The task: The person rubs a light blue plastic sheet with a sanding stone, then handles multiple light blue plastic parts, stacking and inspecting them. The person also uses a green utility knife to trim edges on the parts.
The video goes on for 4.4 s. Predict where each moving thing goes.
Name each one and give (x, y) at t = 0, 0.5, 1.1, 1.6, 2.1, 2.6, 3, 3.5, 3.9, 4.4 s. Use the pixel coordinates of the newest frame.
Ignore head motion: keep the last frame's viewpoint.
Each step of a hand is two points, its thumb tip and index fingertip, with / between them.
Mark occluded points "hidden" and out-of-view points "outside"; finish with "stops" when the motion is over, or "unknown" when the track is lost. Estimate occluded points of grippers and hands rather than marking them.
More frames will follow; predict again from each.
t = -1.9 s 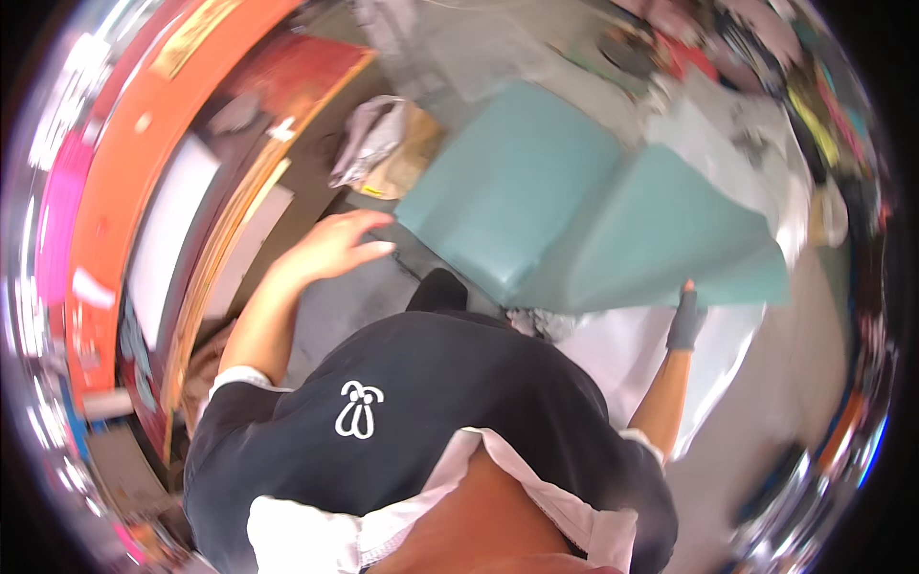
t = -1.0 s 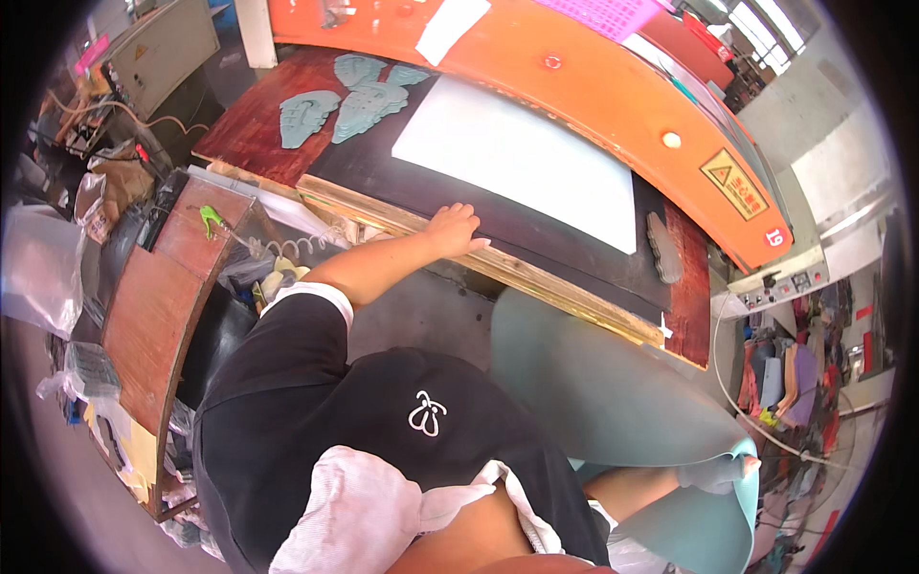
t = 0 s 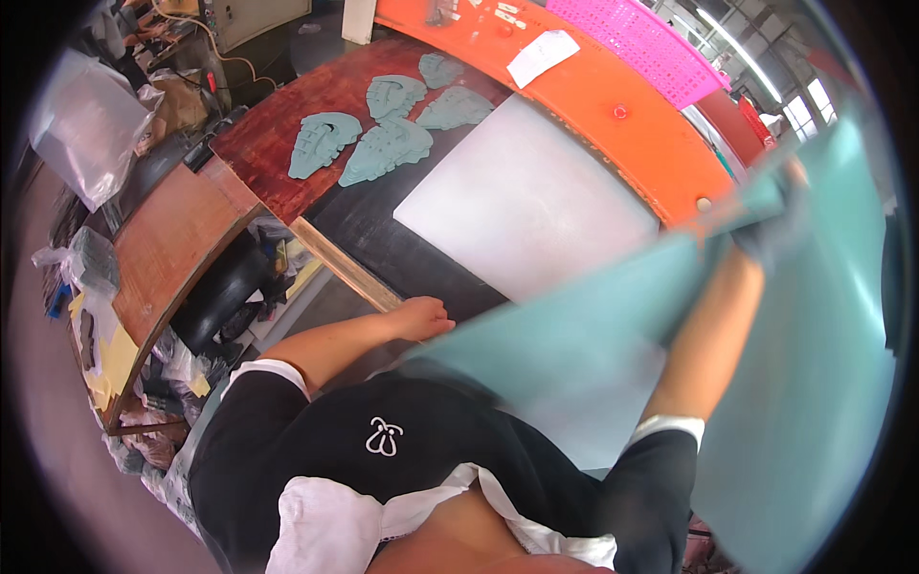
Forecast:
light blue plastic sheet: (689, 309) (525, 282) (502, 254) (522, 231) (546, 221) (537, 227) (536, 224) (529, 240) (532, 240) (529, 251)
sliding wooden press table with black mat: (431, 273) (475, 331) stops
left hand: (449, 328)/(444, 326) (373, 284)/(379, 292) (419, 170)/(412, 160) (488, 223)/(490, 196) unknown
right hand: (786, 180)/(772, 164) (584, 323)/(603, 308) (604, 255)/(620, 253) (566, 308)/(586, 289) (580, 303)/(600, 294) (581, 315)/(601, 305) (591, 342)/(607, 332) (631, 347)/(633, 354) (635, 354)/(629, 363) (624, 378)/(619, 385)

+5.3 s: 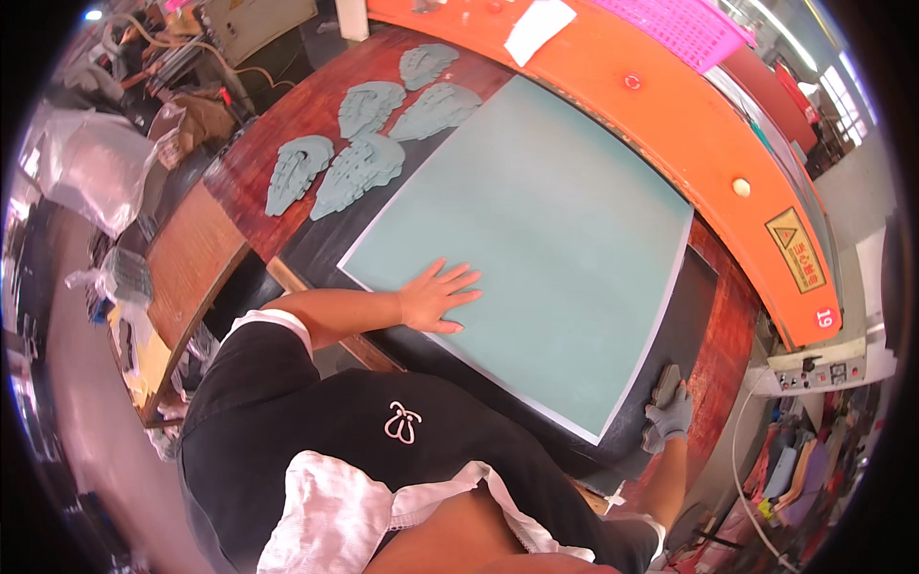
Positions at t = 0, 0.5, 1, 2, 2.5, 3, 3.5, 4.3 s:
light blue plastic sheet: (538, 237) (538, 237) (538, 237) (538, 237) (538, 237) (538, 237) (525, 252) (517, 305)
grey stone-like cutting die: (666, 395) (672, 329) (409, 227) (422, 228) stops
sliding wooden press table with black mat: (452, 373) (452, 373) (452, 373) (452, 373) (452, 373) (447, 341) (428, 321) (495, 328)
left hand: (455, 329)/(476, 293) (461, 301)/(472, 273) (350, 260)/(357, 246) (450, 179)/(464, 185) (457, 179)/(470, 180) (372, 230)/(383, 216) (351, 272)/(335, 273) (389, 264)/(378, 264)
right hand: (649, 413)/(685, 384) (657, 347)/(702, 303) (450, 267)/(406, 245) (392, 289)/(429, 247) (393, 284)/(428, 242) (474, 384)/(487, 384) (500, 379)/(498, 393) (678, 429)/(673, 418)

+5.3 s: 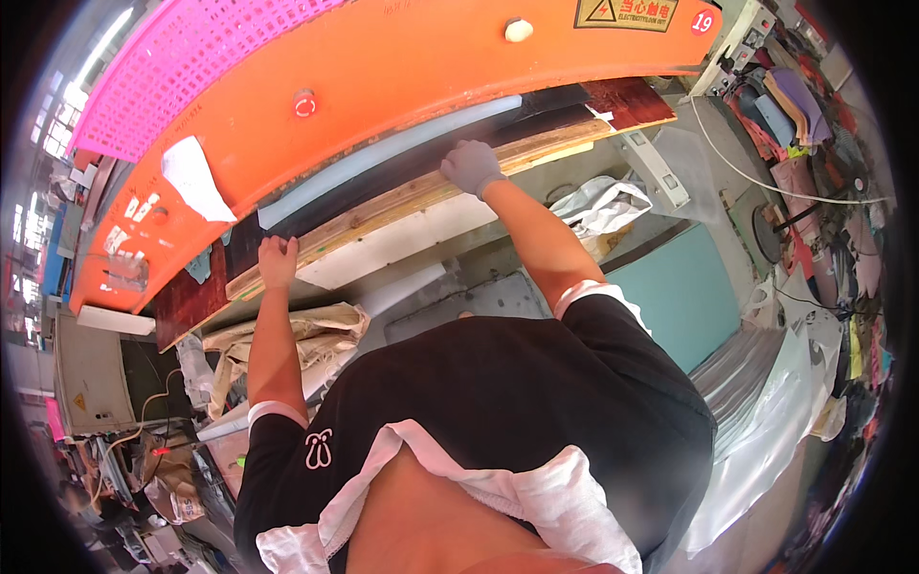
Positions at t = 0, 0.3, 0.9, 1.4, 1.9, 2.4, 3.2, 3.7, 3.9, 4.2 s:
light blue plastic sheet: (388, 149) (399, 185) (382, 285) stops
grey stone-like cutting die: (291, 202) (291, 202) (291, 202) (363, 297) (429, 266) (418, 285) (397, 296) (394, 288) (393, 287) (390, 280)
sliding wooden press table with black mat: (402, 175) (421, 248) (447, 428) (423, 424) stops
left hand: (293, 240)/(285, 250) (328, 319)/(312, 324) (425, 471)/(399, 460) (360, 420)/(345, 401) (360, 417)/(344, 399) (355, 418)/(337, 399) (369, 434)/(357, 446) (409, 387)/(389, 357) stops
right hand: (445, 162)/(457, 168) (487, 230)/(498, 232) (470, 355)/(479, 324) (329, 374)/(344, 317) (400, 327)/(414, 282) (412, 312)/(429, 269) (452, 362)/(455, 323) (428, 339)/(437, 289) (429, 338)/(436, 291) (425, 331)/(433, 285)

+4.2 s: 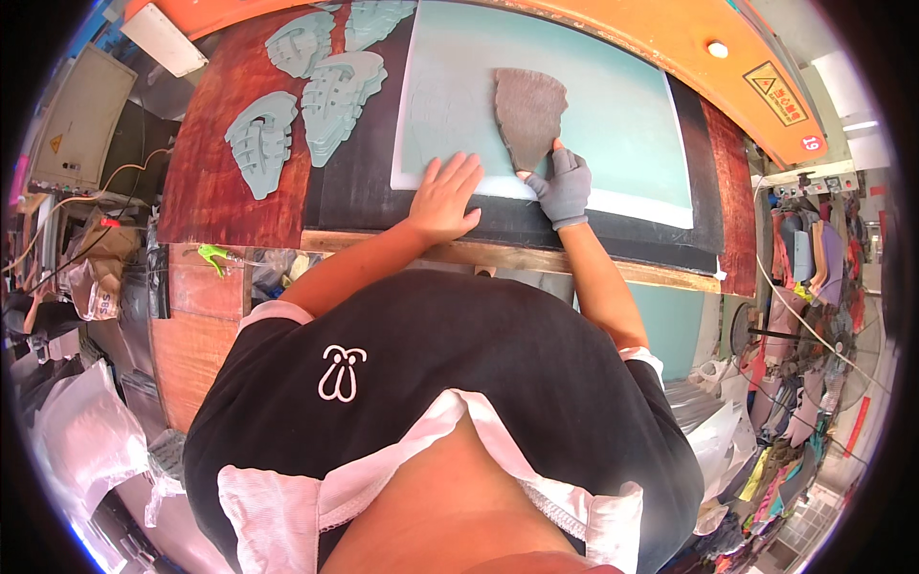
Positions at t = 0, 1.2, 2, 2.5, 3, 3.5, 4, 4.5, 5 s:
light blue plastic sheet: (546, 98) (559, 136) hidden hidden (558, 255) (529, 323) stops
grey stone-like cutting die: (528, 115) (515, 110) (515, 110) (515, 110) (515, 110) (496, 261) (510, 298) (574, 317) (570, 318)
sliding wooden press table with black mat: (514, 221) (536, 195) (552, 195) (548, 194) (527, 304) (485, 390) (498, 416) stops
left hand: (474, 212)/(478, 172) (432, 211)/(423, 208) (395, 200)/(388, 199) (395, 198)/(385, 201) (412, 331)/(402, 334) (408, 427)/(398, 428) (457, 424)/(459, 401) (451, 421)/(455, 401) (450, 419)/(455, 397)
right hand: (519, 176)/(554, 143) (570, 205)/(571, 206) (573, 215)/(579, 218) (577, 214)/(579, 218) (578, 327)/(580, 332) (495, 344)/(537, 307) (474, 357)/(518, 313) (545, 356)/(583, 322) (540, 350)/(582, 317)

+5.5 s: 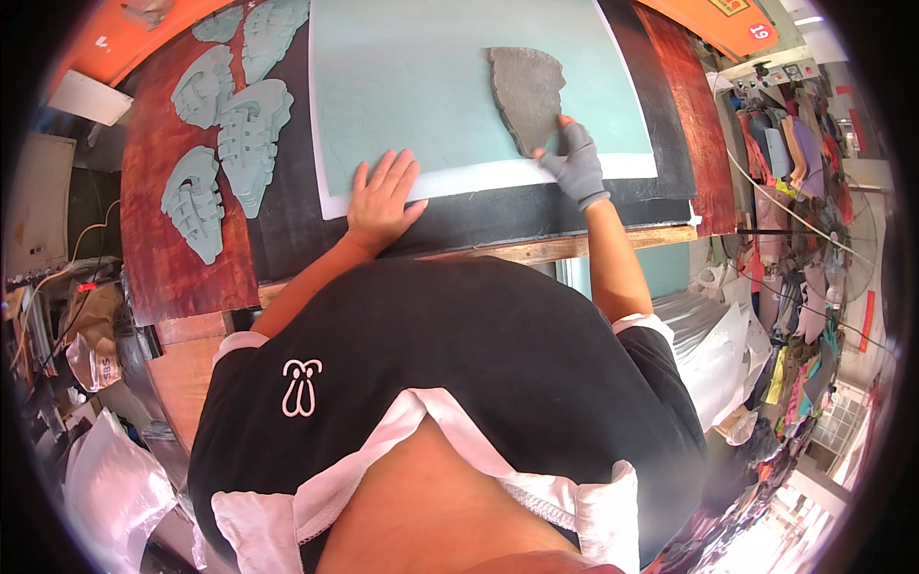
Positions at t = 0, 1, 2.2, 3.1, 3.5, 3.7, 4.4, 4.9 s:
light blue plastic sheet: (474, 72) (474, 72) hidden hidden (494, 168) (496, 207) (523, 254) (523, 254)
grey stone-like cutting die: (526, 98) (507, 108) (507, 108) (507, 108) (507, 108) (507, 108) (557, 241) (622, 251)
sliding wooden press table with black mat: (481, 215) (481, 215) (483, 148) (496, 135) (493, 229) (497, 279) (527, 340) (527, 340)
left hand: (420, 202)/(413, 165) (416, 189)/(412, 153) (430, 210)/(411, 197) (416, 196)/(396, 182) (454, 295)/(434, 283) (474, 339)/(456, 329) (512, 342)/(509, 320) (512, 345)/(507, 329)
right hand: (535, 152)/(560, 116) (538, 166)/(563, 133) (680, 98)/(667, 95) (536, 156)/(541, 154) (566, 241)/(572, 245) (562, 273)/(580, 254) (535, 272)/(564, 232) (604, 253)/(622, 220)

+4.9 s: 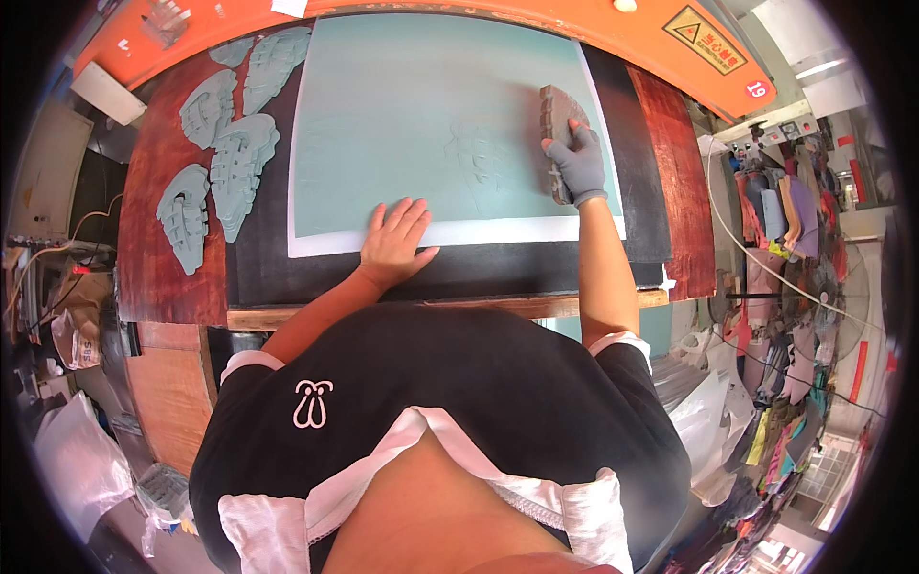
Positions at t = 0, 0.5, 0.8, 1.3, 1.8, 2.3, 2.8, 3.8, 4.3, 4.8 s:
light blue plastic sheet: (448, 122) (448, 122) (448, 122) (457, 129) (450, 154) hidden hidden (435, 251) (456, 286) (456, 310)
grey stone-like cutting die: (564, 136) (562, 155) (559, 159) (559, 159) (559, 159) hidden hidden (565, 284) (565, 348) (639, 361)
sliding wooden press table with black mat: (457, 273) (457, 273) (457, 273) (461, 261) (456, 234) (464, 182) (467, 175) (441, 400) (458, 442) (458, 442)
left hand: (431, 248)/(425, 217) (427, 248)/(423, 215) (429, 246)/(427, 213) (430, 239)/(429, 209) (428, 269)/(415, 256) (420, 229)/(404, 233) (425, 217)/(402, 206) (445, 434)/(436, 419) (449, 402)/(448, 370) (433, 422)/(430, 400)
right hand: (545, 142)/(570, 123) (543, 156)/(570, 136) (591, 200)/(603, 192) (548, 275)/(553, 279) (538, 248)/(542, 247) (613, 168)/(609, 165) (535, 199)/(542, 198) (538, 293)/(582, 265) (541, 347)/(582, 315) (631, 349)/(656, 331)

